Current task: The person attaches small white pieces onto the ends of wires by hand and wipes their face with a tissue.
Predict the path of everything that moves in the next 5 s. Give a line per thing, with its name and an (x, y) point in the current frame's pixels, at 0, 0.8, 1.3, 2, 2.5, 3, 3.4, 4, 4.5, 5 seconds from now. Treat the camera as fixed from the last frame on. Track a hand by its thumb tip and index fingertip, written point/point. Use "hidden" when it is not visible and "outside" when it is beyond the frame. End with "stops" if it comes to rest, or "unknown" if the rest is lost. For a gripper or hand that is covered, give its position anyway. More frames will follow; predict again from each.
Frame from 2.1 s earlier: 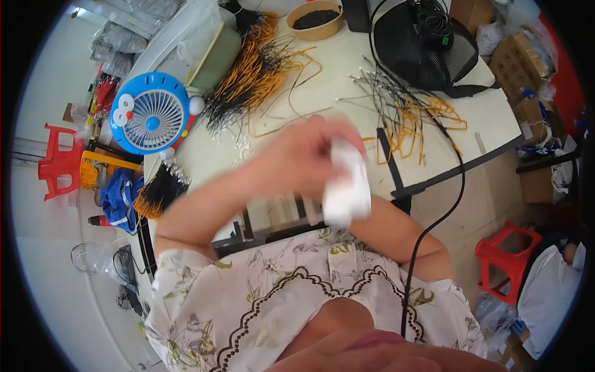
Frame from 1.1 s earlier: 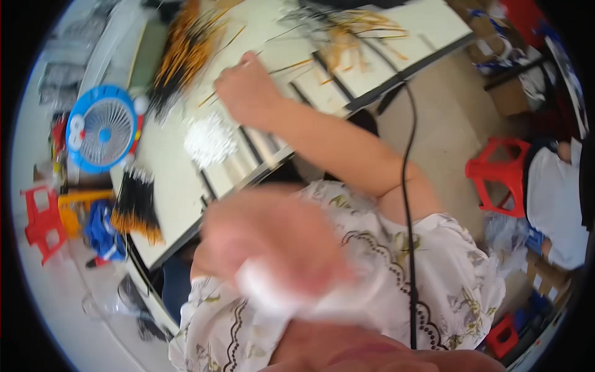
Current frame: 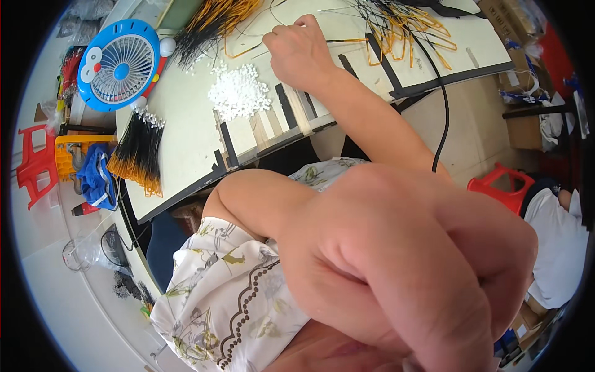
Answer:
white tissue: hidden (353, 312) outside hidden hidden hidden hidden hidden hidden hidden
black and orange wire: (344, 41) (344, 41) (346, 52) (358, 52) (342, 45) (252, 34) (257, 35) (258, 41) (261, 42) (258, 47)
left hand: (415, 284)/(409, 296) (274, 148)/(285, 160) outside outside (206, 72)/(205, 70) (219, 50)/(220, 49) (242, 41)/(246, 37) (244, 47)/(245, 41) (249, 48)/(249, 43) (246, 52)/(245, 49)
right hand: (283, 50)/(276, 50) (285, 49)/(277, 49) (283, 64)/(278, 61) (294, 57)/(289, 53) (277, 45)/(275, 42) (261, 38)/(264, 36) (263, 39)/(267, 38) (262, 43)/(268, 46) (266, 46)/(271, 49) (268, 42)/(266, 39)

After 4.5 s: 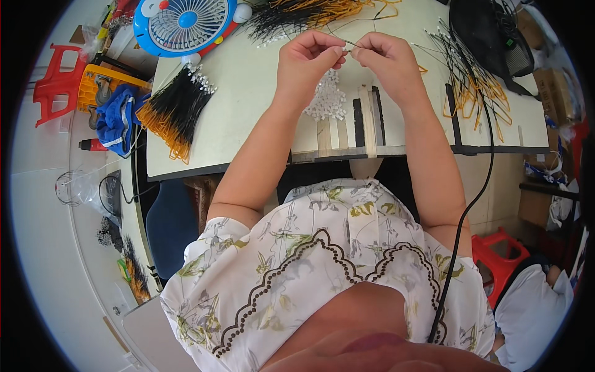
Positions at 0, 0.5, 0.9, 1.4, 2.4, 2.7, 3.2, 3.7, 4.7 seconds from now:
black and orange wire: (377, 17) (377, 17) (377, 17) (377, 17) (377, 17) (377, 17) (377, 17) (381, 18) (379, 77)
left hand: (339, 49)/(341, 43) (333, 51)/(333, 47) (335, 51)/(333, 49) (333, 51)/(335, 47) (342, 54)/(342, 48) (301, 40)/(301, 36) (358, 22)/(360, 20) (366, 17)/(366, 15) (316, 72)/(319, 55)
right hand: (356, 53)/(358, 58) (358, 50)/(356, 46) (353, 55)/(352, 53) (357, 54)/(359, 53) (357, 53)/(359, 54) (377, 65)/(379, 62) (498, 66)/(505, 65) (401, 21)/(397, 19) (407, 101)/(412, 99)

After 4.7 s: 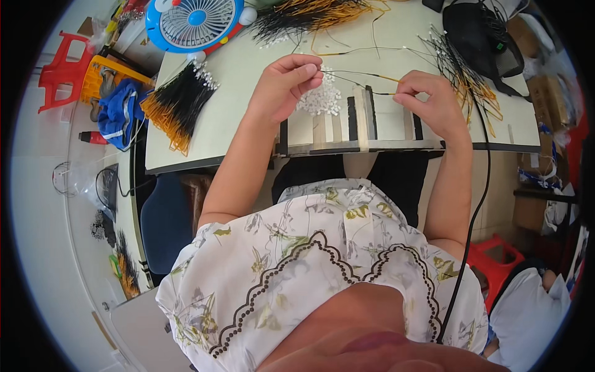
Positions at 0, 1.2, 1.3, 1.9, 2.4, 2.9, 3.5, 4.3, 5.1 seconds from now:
black and orange wire: (374, 75) (350, 69) (357, 69) (363, 67) (358, 68) (357, 63) (356, 64) (356, 68) (353, 69)
small white plastic piece: hidden hidden hidden hidden (342, 62) (346, 61) (350, 65) (353, 69) (344, 66)
left hand: (314, 70)/(318, 55) (335, 70)/(335, 67) (320, 68)/(322, 64) (335, 72)/(336, 68) (337, 61)/(340, 57) (339, 61)/(346, 56) (344, 64)/(349, 59) (347, 69)/(349, 62) (341, 68)/(343, 63)
right hand: (401, 100)/(405, 98) (354, 74)/(357, 73) (360, 73)/(363, 74) (368, 72)/(371, 74) (363, 74)/(365, 75) (363, 70)/(368, 70) (362, 70)/(367, 71) (360, 74)/(365, 75) (365, 74)/(369, 73)

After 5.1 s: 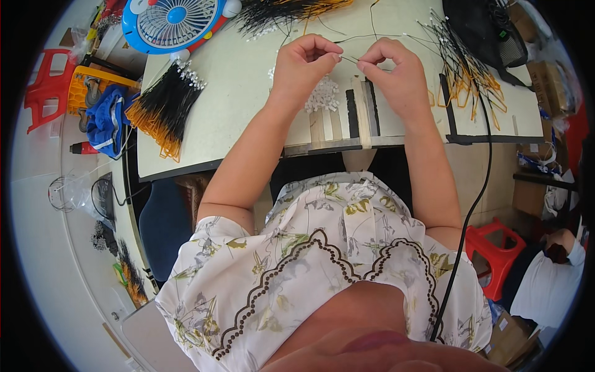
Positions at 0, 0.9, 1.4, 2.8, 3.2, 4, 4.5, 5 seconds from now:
black and orange wire: (344, 40) (344, 40) (344, 40) (376, 35) (354, 40) (346, 44) (348, 42) (351, 42)
small white plastic piece: (339, 56) (345, 63) (348, 67) hidden hidden hidden hidden hidden
left hand: (337, 58)/(339, 53) (341, 63)/(345, 58) (343, 67)/(347, 61) (366, 48)/(362, 50) (342, 87)/(342, 83) (337, 72)/(334, 73) (331, 80)/(334, 77) (327, 73)/(330, 70)
right hand: (364, 64)/(368, 63) (362, 70)/(370, 69) (359, 69)/(363, 68) (395, 38)/(389, 33) (362, 78)/(359, 71) (355, 74)/(358, 72) (359, 74)/(361, 75) (361, 72)/(364, 73)

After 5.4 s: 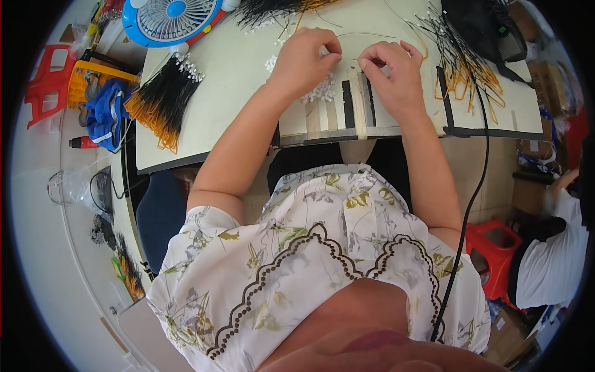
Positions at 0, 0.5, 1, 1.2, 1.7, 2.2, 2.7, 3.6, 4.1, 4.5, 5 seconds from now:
small white plastic piece: hidden (353, 57) (342, 53) (344, 53) (346, 56) (345, 57) (344, 58) (348, 61) stops
left hand: (337, 63)/(336, 59) (347, 59)/(345, 55) (338, 52)/(343, 46) (341, 55)/(346, 47) (342, 58)/(348, 51) stops

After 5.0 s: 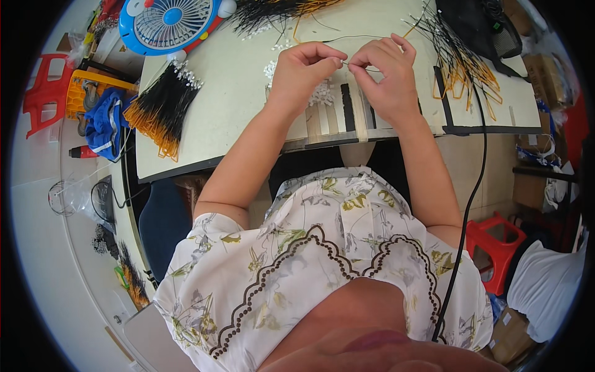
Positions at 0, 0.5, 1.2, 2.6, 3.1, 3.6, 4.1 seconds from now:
small white plastic piece: (343, 61) (343, 62) hidden hidden (341, 51) (336, 52) (333, 52)
left hand: (337, 63)/(342, 57) (338, 62)/(343, 56) (342, 66)/(346, 61) (335, 61)/(340, 57) (333, 54)/(338, 49) (330, 52)/(334, 46) (329, 51)/(330, 46)
right hand: (356, 65)/(360, 67) (355, 66)/(359, 67) (354, 68)/(358, 69) (399, 22)/(389, 20) (353, 54)/(352, 50) stops

